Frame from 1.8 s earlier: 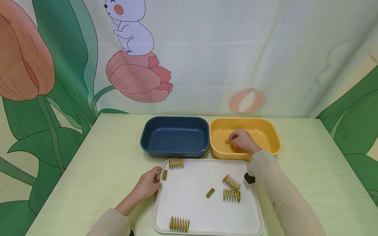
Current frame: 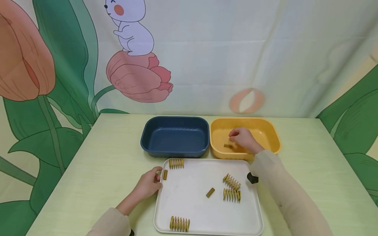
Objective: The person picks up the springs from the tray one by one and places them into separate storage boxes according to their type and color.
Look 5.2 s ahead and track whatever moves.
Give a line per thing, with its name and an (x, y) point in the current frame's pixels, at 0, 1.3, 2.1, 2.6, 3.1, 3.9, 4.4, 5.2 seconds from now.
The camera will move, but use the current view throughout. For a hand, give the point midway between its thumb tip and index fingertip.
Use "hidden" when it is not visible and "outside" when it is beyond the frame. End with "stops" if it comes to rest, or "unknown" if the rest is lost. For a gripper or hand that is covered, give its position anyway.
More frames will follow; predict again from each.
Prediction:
right hand: (220, 135) (216, 137) (209, 142) (209, 147) (209, 151) (206, 157) (199, 158) (190, 159)

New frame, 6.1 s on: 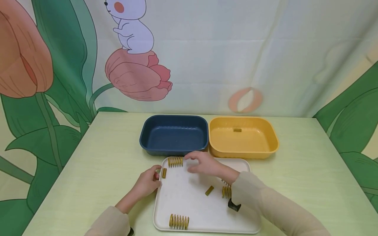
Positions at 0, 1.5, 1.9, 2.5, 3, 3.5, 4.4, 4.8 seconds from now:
right hand: (182, 159) (176, 159) stops

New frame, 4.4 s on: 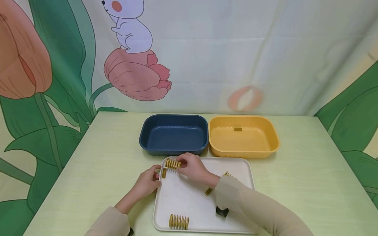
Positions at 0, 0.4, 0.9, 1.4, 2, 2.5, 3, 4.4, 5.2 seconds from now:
large gold coil spring: (173, 164) (173, 162) (174, 157) (175, 152) (177, 144) (178, 139) (179, 136) (179, 134) (179, 138)
right hand: (174, 160) (174, 159) (175, 155) (177, 149) (178, 142) (178, 138) (179, 135) stops

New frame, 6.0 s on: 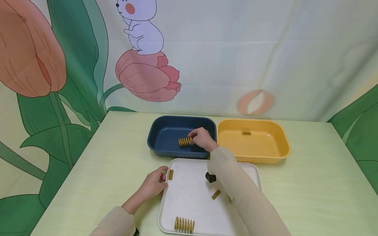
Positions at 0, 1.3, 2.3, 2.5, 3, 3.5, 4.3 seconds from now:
right hand: (185, 137) (184, 139) (182, 136) (184, 137) (185, 141) (185, 147) (179, 158)

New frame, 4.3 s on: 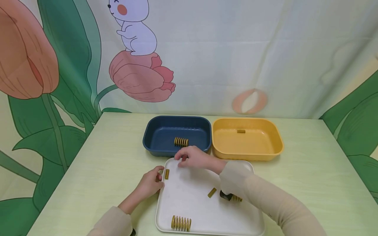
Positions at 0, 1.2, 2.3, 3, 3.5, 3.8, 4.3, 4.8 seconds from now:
small gold spring: (167, 174) (167, 174) (168, 176) (169, 176) (170, 174) (171, 173) (174, 170) (176, 168)
right hand: (174, 158) (168, 166) (167, 167) (169, 169) (170, 167) (171, 167) (174, 165) (176, 163)

